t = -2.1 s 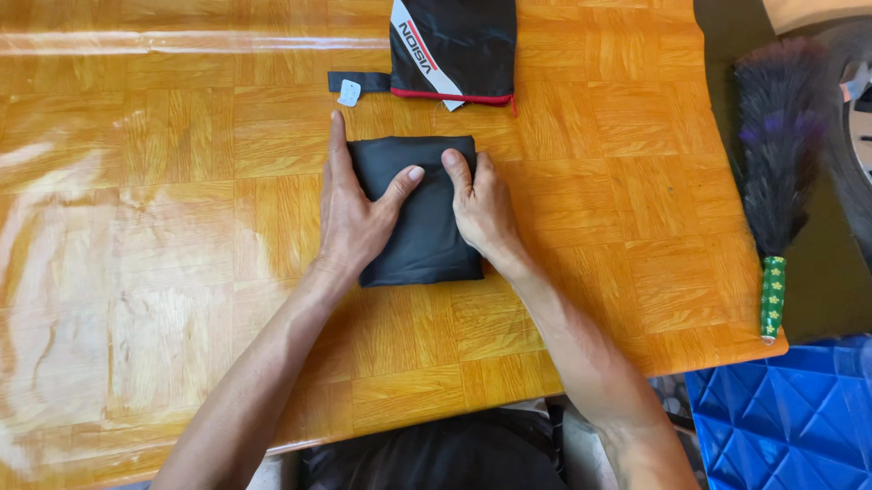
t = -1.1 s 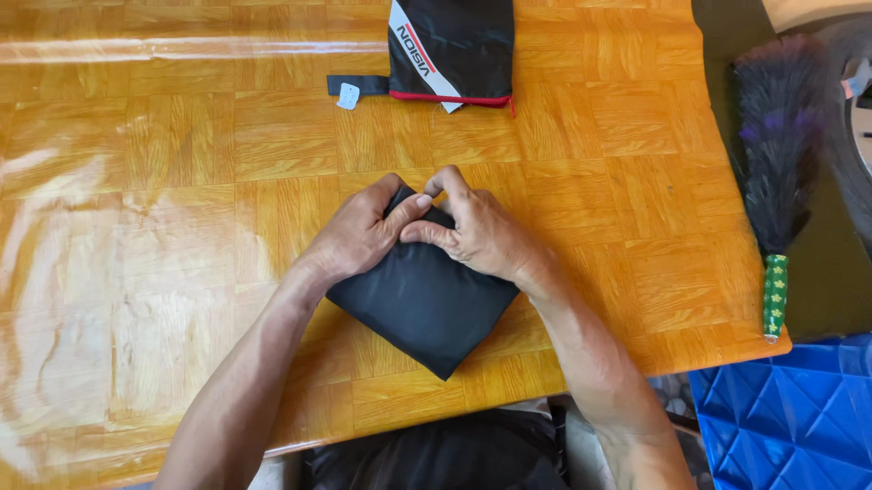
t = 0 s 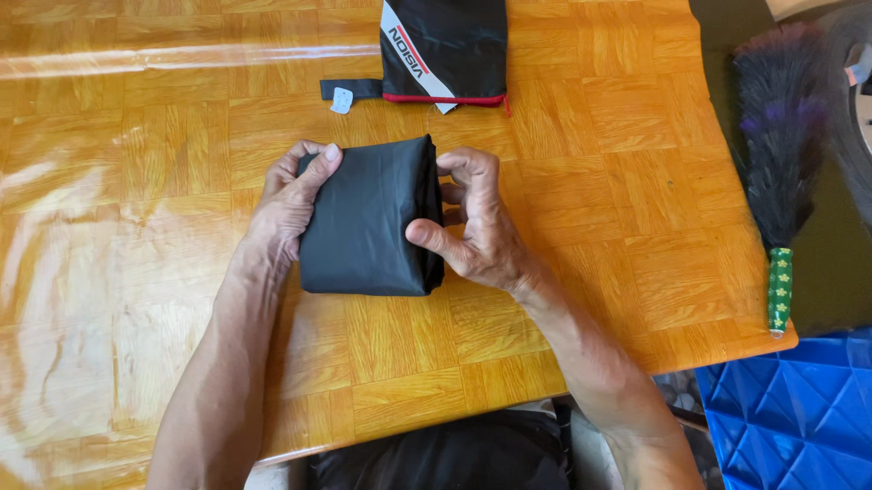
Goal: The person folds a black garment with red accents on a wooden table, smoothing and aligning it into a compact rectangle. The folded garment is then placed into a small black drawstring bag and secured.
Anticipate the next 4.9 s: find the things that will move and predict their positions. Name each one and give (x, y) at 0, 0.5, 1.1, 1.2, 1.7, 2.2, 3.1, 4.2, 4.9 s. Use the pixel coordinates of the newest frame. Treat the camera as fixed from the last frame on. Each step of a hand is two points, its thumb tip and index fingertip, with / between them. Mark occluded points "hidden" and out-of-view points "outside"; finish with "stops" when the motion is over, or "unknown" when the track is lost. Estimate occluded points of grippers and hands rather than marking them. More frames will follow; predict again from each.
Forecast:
folded black garment: (368, 218) (356, 183) (343, 173) (350, 186) (407, 256) (428, 205) (463, 213) (481, 204) (477, 223)
black VISION pouch with red zipper: (444, 48) (444, 48) (444, 48) (444, 48) (444, 48) (444, 48) (444, 48) (408, 76) (412, 110)
left hand: (340, 144)/(335, 156) (285, 123)/(292, 145) (313, 139)/(266, 117) (379, 195)/(338, 158) (422, 289)/(379, 186) (428, 176)/(392, 184) (416, 106)/(415, 83) (398, 142)/(417, 136) (466, 136)/(456, 142)
right hand: (414, 224)/(426, 176) (447, 250)/(423, 176) (439, 263)/(489, 154) (405, 300)/(458, 157) (386, 288)/(403, 228) (435, 149)/(454, 179) (454, 174)/(466, 194) (480, 168)/(486, 157) (463, 188)/(479, 161)

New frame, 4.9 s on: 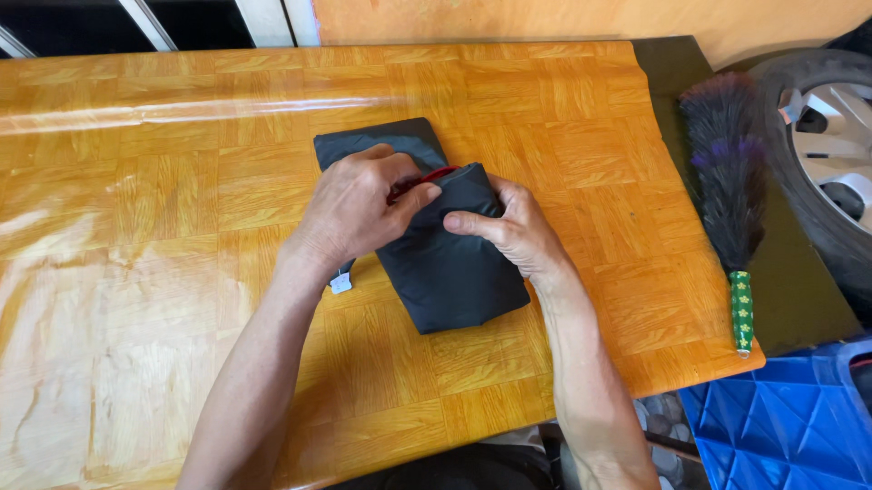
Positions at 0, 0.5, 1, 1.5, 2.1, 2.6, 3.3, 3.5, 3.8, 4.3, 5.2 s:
folded black garment: (450, 253) (448, 260) (448, 261) (455, 264) (467, 260) (448, 247) (446, 251) (453, 254) (460, 256) (453, 257) (429, 228)
black VISION pouch with red zipper: (384, 152) (381, 152) (393, 150) (380, 154) (406, 132) (371, 113) (379, 123) (382, 119) (391, 114) (398, 106) (430, 101)
left hand: (435, 174)/(428, 179) (426, 174)/(430, 182) (422, 169)/(428, 177) (438, 173)/(443, 182) (427, 161)/(423, 163) (419, 165)/(423, 170) (418, 157)/(422, 159) (423, 158)/(420, 161) (422, 165)/(424, 177) (424, 149)/(390, 112) (416, 199)/(394, 163)
right hand: (435, 221)/(450, 197) (452, 216)/(454, 168) (443, 217)/(474, 186) (447, 220)/(470, 196) (444, 211)/(455, 177) (434, 210)/(444, 184) (431, 209)/(441, 185) (435, 207)/(446, 185) (437, 206)/(453, 187) (454, 171)/(508, 148) (469, 201)/(477, 190)

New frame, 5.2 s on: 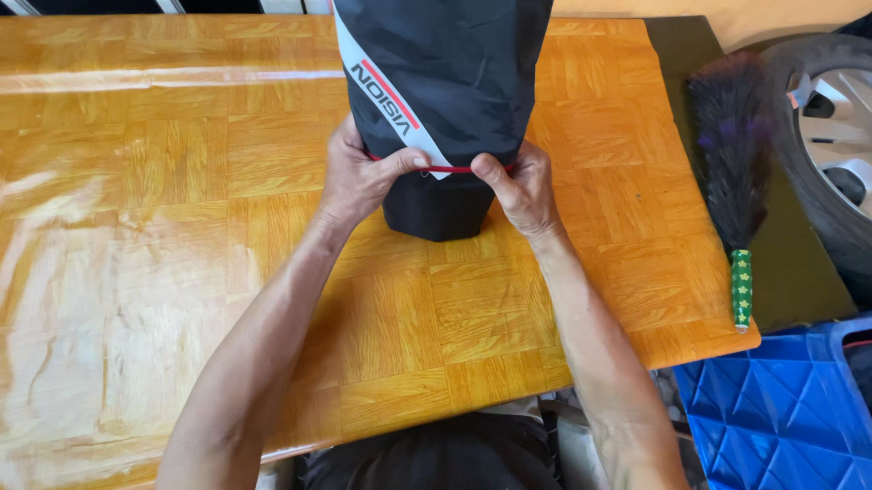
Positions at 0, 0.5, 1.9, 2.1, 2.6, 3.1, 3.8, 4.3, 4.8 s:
folded black garment: (437, 204) (440, 231) hidden hidden hidden hidden hidden hidden hidden
black VISION pouch with red zipper: (443, 75) (466, 97) (454, 164) (461, 174) (458, 180) (456, 191) (462, 191) (456, 202) (454, 212)
left hand: (426, 174)/(404, 138) (429, 228)/(417, 182) (431, 241)/(419, 189) (430, 229)/(405, 126) (441, 229)/(421, 179) (433, 238)/(428, 200) (449, 216)/(428, 152) (433, 231)/(423, 194) (435, 236)/(428, 203)
right hand: (477, 178)/(486, 168) (461, 225)/(471, 198) (463, 244)/(479, 196) (493, 236)/(521, 132) (450, 218)/(486, 169) (452, 231)/(480, 196) (447, 232)/(514, 156) (451, 239)/(497, 188) (455, 245)/(486, 210)

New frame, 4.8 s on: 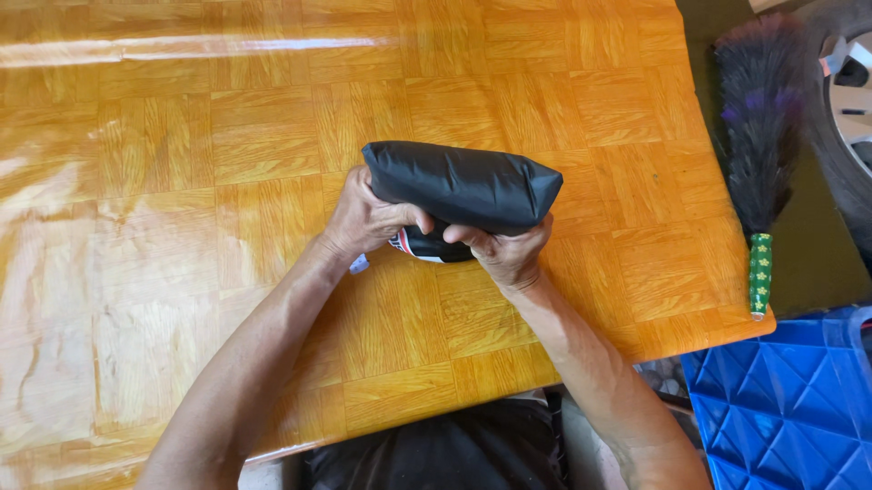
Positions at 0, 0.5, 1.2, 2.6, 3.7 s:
black VISION pouch with red zipper: (456, 197) (456, 189) (455, 204) (435, 142) (453, 131)
left hand: (436, 224)/(429, 188) (413, 216)/(398, 72) (428, 217)/(427, 162) (400, 202)/(388, 171) (408, 211)/(415, 212)
right hand: (458, 232)/(491, 194) (441, 221)/(473, 189) (437, 247)/(489, 178) (459, 202)/(492, 179) (487, 188)/(491, 153)

